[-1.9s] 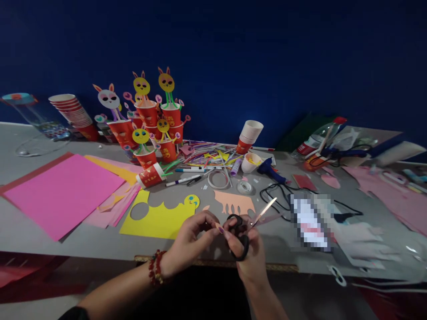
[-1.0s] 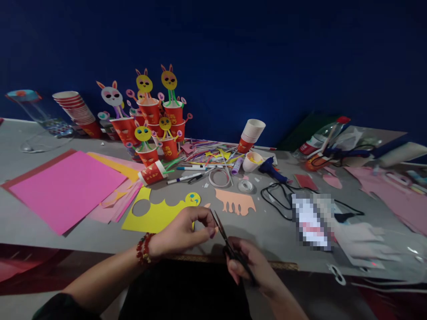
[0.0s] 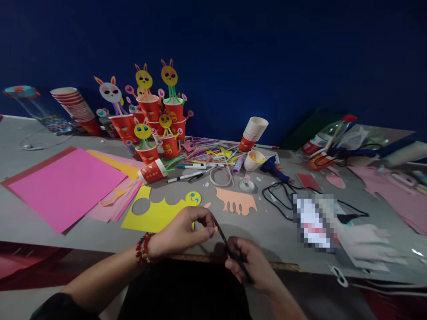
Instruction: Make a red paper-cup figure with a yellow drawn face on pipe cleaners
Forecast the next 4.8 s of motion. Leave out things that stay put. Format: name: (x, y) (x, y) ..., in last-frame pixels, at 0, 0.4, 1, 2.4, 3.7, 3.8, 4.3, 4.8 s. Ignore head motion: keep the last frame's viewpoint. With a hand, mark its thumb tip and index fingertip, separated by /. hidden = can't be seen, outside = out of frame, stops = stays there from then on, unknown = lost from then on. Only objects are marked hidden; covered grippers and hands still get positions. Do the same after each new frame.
black-handled scissors: (228, 247) (223, 210) (204, 203) (237, 207) (229, 223) (228, 223) (240, 232) (235, 228)
small peach and pink paper ear: (216, 228) (204, 224) (191, 219) hidden hidden hidden hidden hidden
small peach and pink paper ear: (207, 205) (207, 205) hidden hidden (207, 234) (205, 232) (209, 225) (210, 225)
left hand: (216, 229)/(211, 235) (196, 216)/(194, 221) (186, 210)/(189, 211) (208, 209)/(207, 213) (206, 233)/(206, 235) (207, 232)/(203, 237) (209, 225)/(205, 232) (209, 222)/(204, 232)
right hand: (219, 262)/(236, 259) (220, 221)/(222, 210) (212, 209)/(208, 203) (225, 214)/(231, 208) (205, 234)/(216, 225) (206, 232)/(217, 223) (216, 231)/(222, 229) (216, 230)/(220, 229)

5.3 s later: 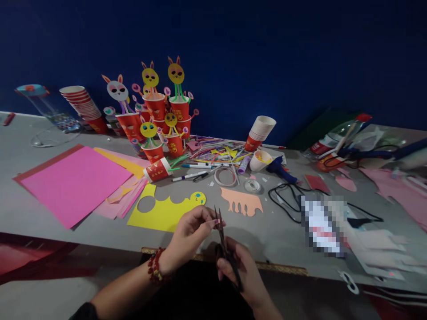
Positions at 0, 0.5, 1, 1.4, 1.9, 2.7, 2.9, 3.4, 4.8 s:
black-handled scissors: (224, 246) (225, 247) (225, 246) (236, 243) (252, 230) (264, 241) (262, 243) (254, 243) (237, 243)
small peach and pink paper ear: (217, 222) (217, 223) (217, 222) (217, 220) (225, 233) (234, 234) (233, 234) (230, 235) (221, 229)
left hand: (217, 219)/(211, 228) (218, 221)/(212, 229) (218, 219)/(213, 228) (218, 219)/(213, 227) (226, 230)/(218, 237) (230, 235)/(232, 237) (231, 233)/(231, 238) (226, 234)/(228, 240) (219, 229)/(219, 232)
right hand: (217, 257)/(220, 257) (216, 256)/(224, 260) (216, 255)/(224, 260) (225, 248)/(231, 254) (229, 230)/(234, 227) (240, 233)/(245, 232) (237, 235)/(241, 235) (232, 237)/(238, 234) (226, 253)/(234, 253)

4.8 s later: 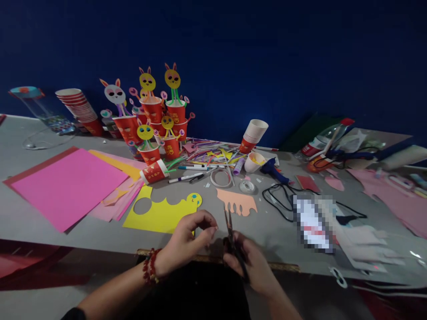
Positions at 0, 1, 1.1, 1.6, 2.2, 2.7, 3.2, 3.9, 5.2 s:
black-handled scissors: (232, 242) (227, 247) (227, 247) (227, 247) (251, 219) (240, 209) (239, 211) (238, 211) (243, 215)
small peach and pink paper ear: hidden hidden hidden hidden hidden (191, 220) (191, 220) hidden (208, 225)
small peach and pink paper ear: (216, 228) (216, 227) (216, 227) (216, 228) (202, 222) (180, 215) (180, 217) hidden hidden
left hand: (214, 228)/(215, 231) (215, 227)/(214, 231) (216, 227)/(214, 230) (216, 227)/(214, 231) (202, 219)/(200, 223) (181, 214)/(178, 217) (183, 215)/(184, 213) (182, 215)/(184, 220) (210, 225)/(206, 229)
right hand: (221, 252)/(229, 252) (217, 259)/(231, 261) (217, 259)/(230, 261) (215, 258)/(232, 260) (245, 222)/(254, 226) (238, 215)/(249, 215) (246, 220)/(249, 216) (200, 215)/(194, 217) (242, 221)/(244, 217)

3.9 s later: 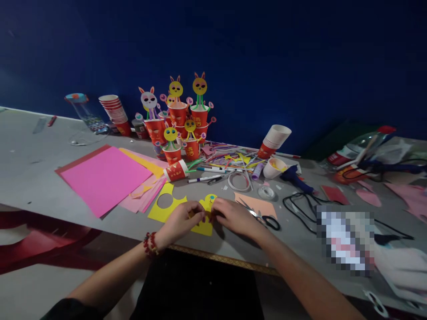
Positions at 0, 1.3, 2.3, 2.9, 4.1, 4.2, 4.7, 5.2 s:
black-handled scissors: (259, 216) (263, 220) (248, 237) (240, 239) (242, 238) (242, 239) (249, 239) (266, 225)
small peach and pink paper ear: hidden (230, 225) (233, 210) (234, 214) (237, 213) (237, 213) (238, 213) (241, 220)
left hand: (202, 214)/(205, 219) (232, 225)/(227, 230) (235, 209)/(229, 215) (233, 211)/(229, 216) (235, 211)/(231, 216) (235, 210)/(231, 216) (238, 212)/(234, 218) (241, 221)/(238, 226)
right hand: (219, 216)/(213, 217) (262, 226)/(264, 223) (251, 246)/(248, 247) (239, 254)/(238, 255) (241, 252)/(241, 256) (241, 252)/(241, 256) (241, 247)/(244, 252) (243, 226)/(251, 223)

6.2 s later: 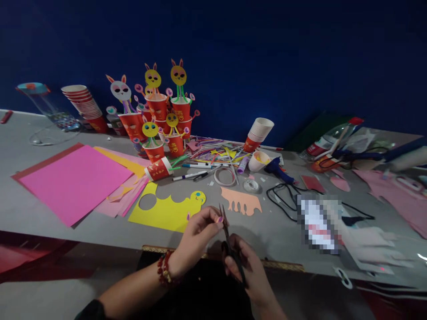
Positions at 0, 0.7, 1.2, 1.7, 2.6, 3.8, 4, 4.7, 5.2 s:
black-handled scissors: (229, 244) (230, 244) (230, 244) (230, 244) (247, 220) stops
small peach and pink paper ear: (220, 220) (221, 220) (221, 220) (221, 220) (212, 237) (200, 210) hidden hidden hidden
left hand: (226, 220)/(220, 225) (228, 222)/(220, 226) (227, 222)/(220, 226) (227, 222)/(220, 226) (215, 239)/(210, 245) (160, 174)/(157, 163) (160, 177)/(158, 161) (164, 180)/(163, 164) (186, 221)/(191, 214)
right hand: (225, 253)/(229, 256) (225, 253)/(230, 257) (223, 251)/(232, 259) (224, 251)/(232, 258) (247, 228)/(255, 225) (202, 209)/(204, 213) (201, 210)/(199, 213) (198, 214)/(199, 215) (202, 211)/(201, 213)

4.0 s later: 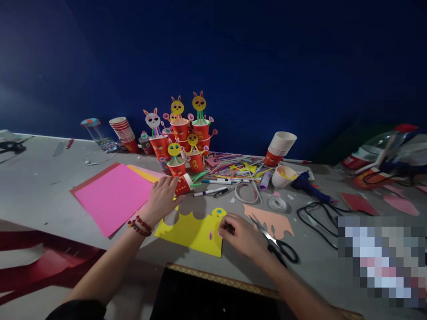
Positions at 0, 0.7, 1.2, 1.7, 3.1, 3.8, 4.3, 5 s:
round yellow paper face: (219, 215) (219, 215) (219, 215) (219, 215) (237, 203) (229, 203) (224, 209) (246, 262)
purple glue stick cap: hidden hidden hidden hidden hidden hidden (253, 178) (249, 233)
left hand: (183, 193)/(181, 177) (187, 196)/(186, 181) (209, 240)/(214, 233) (210, 237)/(214, 231) (239, 204)/(235, 209) (232, 204)/(231, 209) (233, 207)/(238, 211) (254, 253)/(247, 260)
right hand: (223, 229)/(222, 232) (221, 233)/(222, 235) (224, 231)/(224, 233) (233, 220)/(217, 208) (244, 204)/(247, 213) (282, 191)/(273, 183) (265, 180)/(262, 174) unknown

